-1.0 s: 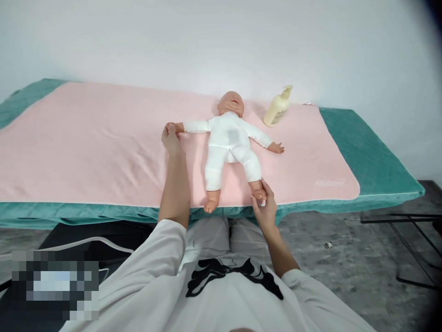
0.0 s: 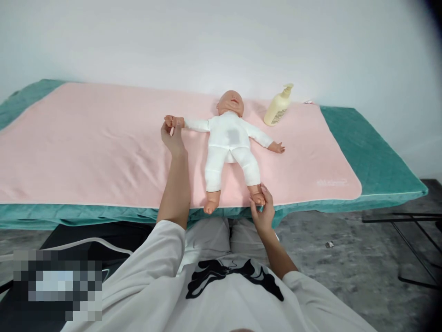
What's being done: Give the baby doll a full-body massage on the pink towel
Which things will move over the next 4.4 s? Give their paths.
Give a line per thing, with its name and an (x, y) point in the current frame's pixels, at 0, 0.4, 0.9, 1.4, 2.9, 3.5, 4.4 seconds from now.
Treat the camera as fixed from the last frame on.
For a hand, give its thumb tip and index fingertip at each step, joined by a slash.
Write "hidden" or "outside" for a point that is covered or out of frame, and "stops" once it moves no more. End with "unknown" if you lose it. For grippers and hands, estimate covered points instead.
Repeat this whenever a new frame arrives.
left hand: (177, 122)/(171, 118) (216, 132)/(209, 122) (227, 144)/(222, 133) (221, 136)/(213, 130) unknown
right hand: (252, 199)/(262, 188) (252, 186)/(261, 177) (250, 175)/(258, 165) (250, 179)/(260, 170) (250, 200)/(258, 191) (250, 179)/(263, 170) (253, 180)/(264, 168)

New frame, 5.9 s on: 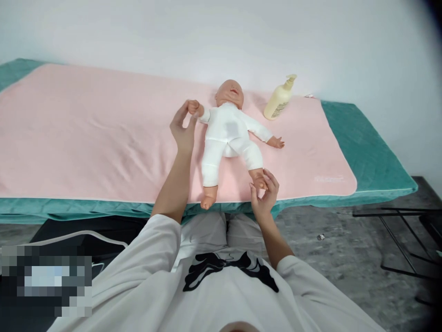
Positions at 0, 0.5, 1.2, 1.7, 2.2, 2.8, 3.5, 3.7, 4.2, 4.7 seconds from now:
left hand: (190, 111)/(191, 102) (223, 134)/(219, 121) (174, 108)/(177, 100) (166, 118)/(166, 115) (165, 108)/(172, 105) (222, 133)/(216, 119) (212, 123)/(204, 110) (198, 114)/(191, 104) (163, 106)/(169, 104) (160, 117)/(172, 116)
right hand: (252, 185)/(264, 177) (249, 165)/(260, 154) (251, 184)/(263, 174) (244, 194)/(255, 184) (246, 190)/(257, 181) (248, 166)/(257, 154) (250, 171)/(263, 158) (249, 180)/(262, 169) (243, 193)/(251, 185) (241, 195)/(251, 185)

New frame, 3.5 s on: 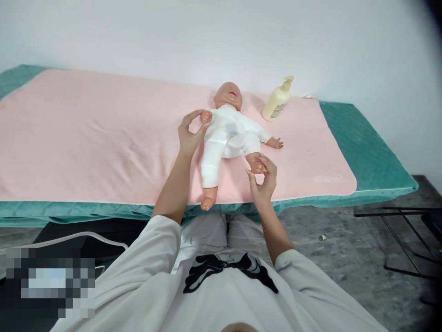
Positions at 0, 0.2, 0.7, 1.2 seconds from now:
left hand: (211, 125)/(203, 112) (197, 116)/(190, 107) (163, 109)/(169, 107) (160, 120)/(172, 119)
right hand: (249, 171)/(261, 158) (249, 181)/(261, 169) (243, 194)/(251, 185) (240, 196)/(250, 186)

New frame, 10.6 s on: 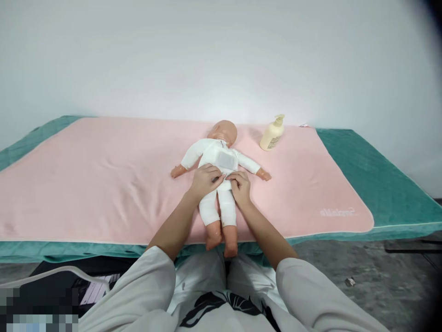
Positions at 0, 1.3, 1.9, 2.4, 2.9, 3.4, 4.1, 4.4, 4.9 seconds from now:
left hand: (225, 174)/(221, 180) (222, 159)/(219, 167) (221, 162)/(223, 165) (221, 158)/(224, 156) (221, 150)/(218, 158) (217, 150)/(221, 154) (217, 150)/(221, 151) stops
right hand: (233, 179)/(226, 181) (238, 160)/(229, 167) (232, 162)/(224, 164) (232, 160)/(225, 157) (229, 154)/(222, 159) (230, 154)/(223, 155) stops

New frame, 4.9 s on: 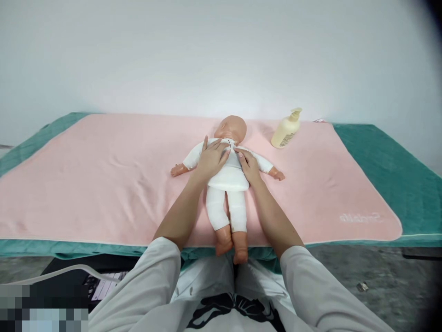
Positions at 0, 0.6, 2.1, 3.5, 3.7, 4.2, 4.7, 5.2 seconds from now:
left hand: (228, 150)/(231, 147) (228, 179)/(228, 187) (227, 175)/(229, 179) (230, 164)/(233, 164) (230, 163)/(233, 164) (229, 162)/(232, 157) (236, 158)/(233, 155) (233, 154)/(232, 153)
right hand: (240, 153)/(233, 150) (247, 182)/(236, 182) (244, 175)/(235, 178) (246, 161)/(234, 162) (245, 161)/(233, 164) (244, 162)/(235, 157) (241, 158)/(232, 156) (239, 158)/(232, 155)

